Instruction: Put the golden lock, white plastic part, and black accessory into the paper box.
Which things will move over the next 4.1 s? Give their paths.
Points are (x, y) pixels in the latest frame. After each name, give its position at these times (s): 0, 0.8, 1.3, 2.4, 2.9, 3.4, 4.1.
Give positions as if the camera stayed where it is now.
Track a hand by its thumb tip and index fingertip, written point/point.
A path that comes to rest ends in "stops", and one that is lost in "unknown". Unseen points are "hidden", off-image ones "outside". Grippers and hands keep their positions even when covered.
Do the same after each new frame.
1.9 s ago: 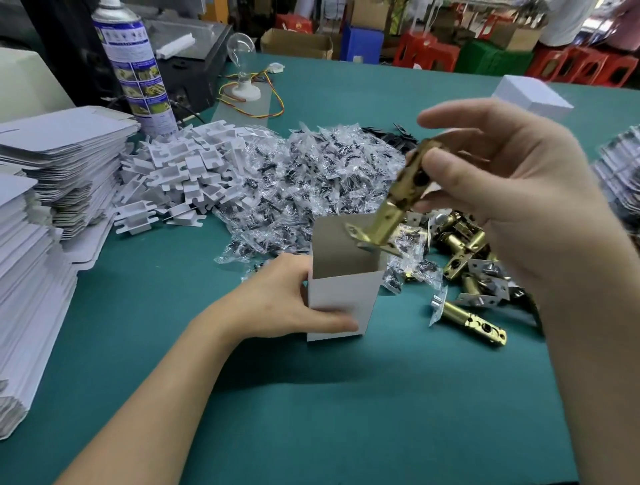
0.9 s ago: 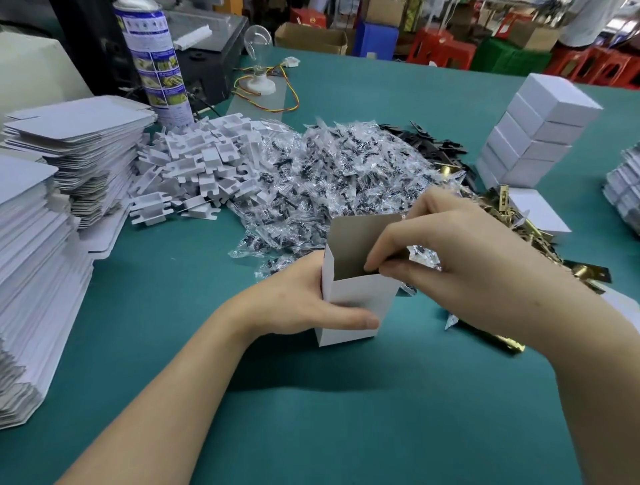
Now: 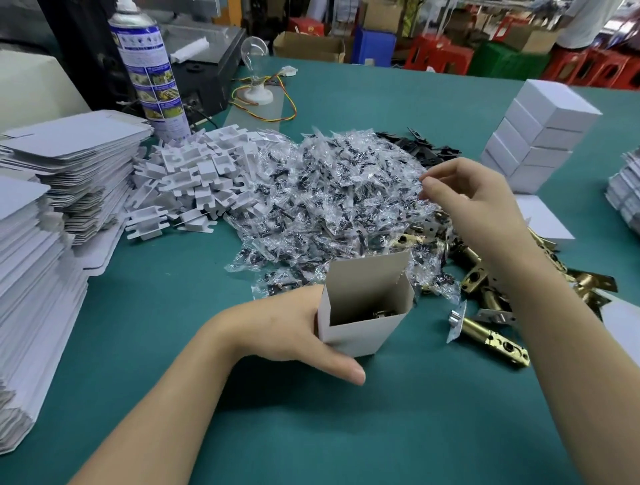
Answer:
white paper box: (364, 315) (358, 320) (358, 320) hidden hidden (354, 320) (348, 307)
left hand: (368, 373)/(356, 327) (278, 221)/(283, 207) (195, 184)/(191, 169) unknown
right hand: (426, 179)/(420, 179) (383, 227)/(377, 223) (375, 229)/(370, 226) unknown

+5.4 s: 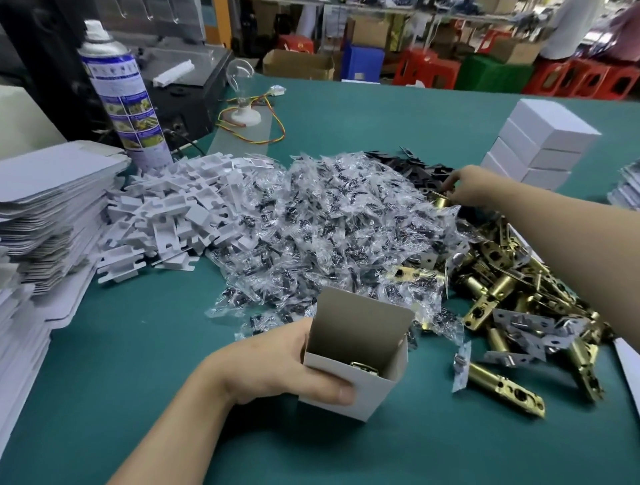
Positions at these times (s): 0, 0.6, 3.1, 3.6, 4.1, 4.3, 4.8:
white paper box: (355, 365) (352, 362) (335, 340) (336, 337) (336, 335) stops
black strike plate: hidden (468, 186) (318, 301) (352, 311) (325, 286) (320, 309) hidden
left hand: (340, 394)/(358, 357) (344, 392)/(358, 352) (337, 366)/(348, 329) unknown
right hand: (455, 196)/(445, 193) (472, 177)/(454, 176) (331, 290)/(329, 318) (416, 450)/(443, 483) (315, 261)/(335, 299) (328, 310)/(342, 324) (330, 255)/(317, 259)

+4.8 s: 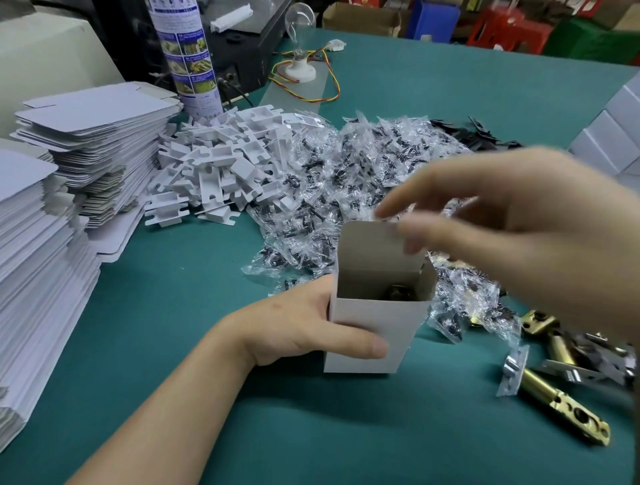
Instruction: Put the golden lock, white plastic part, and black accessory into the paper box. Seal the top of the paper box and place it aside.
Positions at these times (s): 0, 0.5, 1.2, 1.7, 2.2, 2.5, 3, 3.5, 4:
white paper box: (375, 310) (376, 307) (376, 309) (376, 308) (373, 316) (371, 316) (371, 316) (387, 342) (380, 444)
small clear bag of screws: hidden hidden (440, 176) (403, 226) (359, 287) (351, 287) (369, 290) (374, 353) (374, 353)
left hand: (373, 346)/(395, 308) (372, 342)/(393, 297) (373, 343)/(392, 297) (372, 345)/(395, 315) (387, 353)/(403, 318) (384, 346)/(404, 306) (395, 341)/(415, 294) (434, 308)/(423, 269) (382, 469)/(447, 396)
right hand: (393, 220)/(375, 223) (408, 240)/(414, 223) (461, 151)/(452, 169) (432, 196)/(423, 206) (363, 289)/(363, 282) (342, 272)/(328, 271) (370, 277)/(336, 274) (440, 299)/(415, 248) (461, 338)/(412, 266)

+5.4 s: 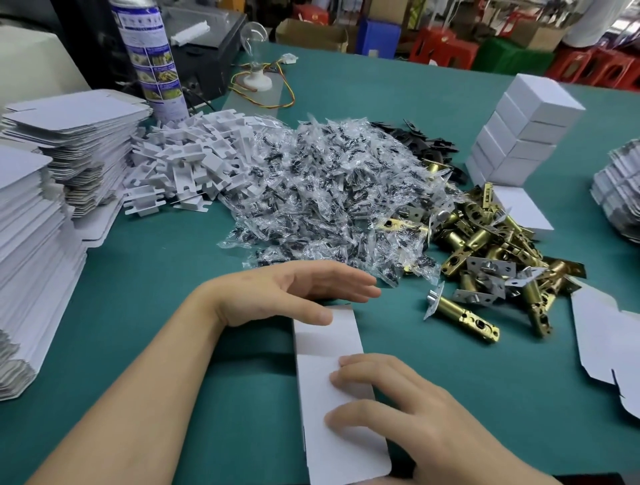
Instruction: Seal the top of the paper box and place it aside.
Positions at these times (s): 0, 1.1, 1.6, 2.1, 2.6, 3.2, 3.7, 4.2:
white paper box: (338, 395) (328, 271) (327, 273) (323, 256) stops
left hand: (325, 316)/(360, 281) (318, 228)/(356, 230) (325, 249)/(339, 224) (316, 207)/(321, 185) (307, 200)/(323, 184) (314, 212)/(319, 211) (319, 225)/(330, 210) (314, 218)/(333, 208)
right hand: (337, 480)/(327, 418) (364, 215)/(342, 228) (350, 256)/(329, 229) (341, 212)/(335, 211) (333, 227)/(339, 228) (352, 218)/(361, 211) (349, 218)/(346, 214) (352, 220)/(346, 216)

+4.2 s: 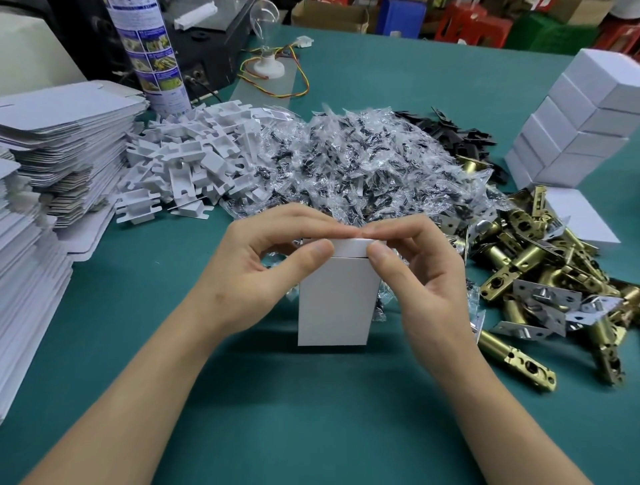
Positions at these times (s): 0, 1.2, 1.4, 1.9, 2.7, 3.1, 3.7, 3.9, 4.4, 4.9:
white paper box: (337, 294) (336, 294) (337, 294) (336, 296) (339, 289) (340, 292) (332, 265) (331, 254) (597, 153) (595, 200)
left hand: (327, 240)/(351, 227) (327, 251)/(348, 240) (328, 262)/(347, 234) (332, 264)/(346, 233) (327, 259)/(338, 229) (330, 254)/(342, 233) (298, 210)/(317, 222) (289, 203)/(304, 216) (288, 193)/(323, 202) (304, 206)/(338, 225)
right hand: (375, 243)/(368, 238) (374, 249)/(375, 244) (371, 262)/(373, 242) (372, 257)/(365, 241) (364, 255)/(363, 236) (363, 253)/(367, 242) (314, 330)/(360, 237) (309, 312)/(351, 247) (569, 168)/(612, 156) (567, 220)/(624, 196)

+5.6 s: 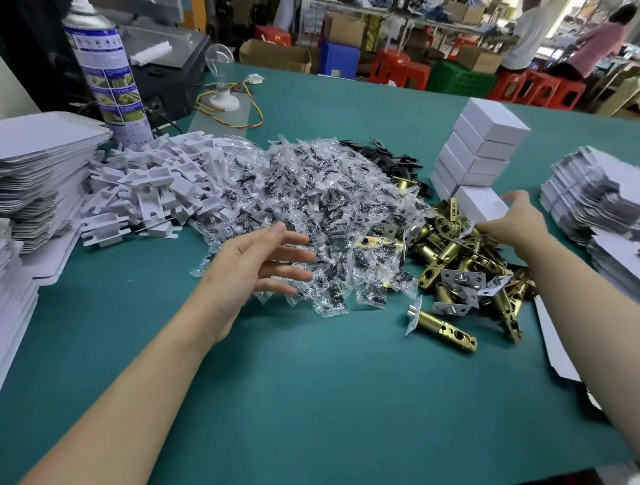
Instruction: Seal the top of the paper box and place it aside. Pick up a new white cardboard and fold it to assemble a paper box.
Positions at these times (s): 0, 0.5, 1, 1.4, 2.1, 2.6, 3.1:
white paper box: (482, 206) (481, 206) (488, 207) (505, 204) stops
flat white cardboard blank: (38, 133) (38, 133) (38, 133) (38, 133) (38, 133) (71, 126) (102, 58)
left hand: (281, 220)/(307, 238) (291, 222)/(313, 241) (287, 230)/(309, 239) (248, 198)/(265, 196) (95, 139)/(48, 118) (44, 147)/(45, 152) (56, 67)/(54, 63)
right hand: (477, 229)/(504, 203) (477, 228)/(496, 203) (475, 229)/(498, 204) (481, 180)/(492, 160) (312, 241)/(311, 228) stops

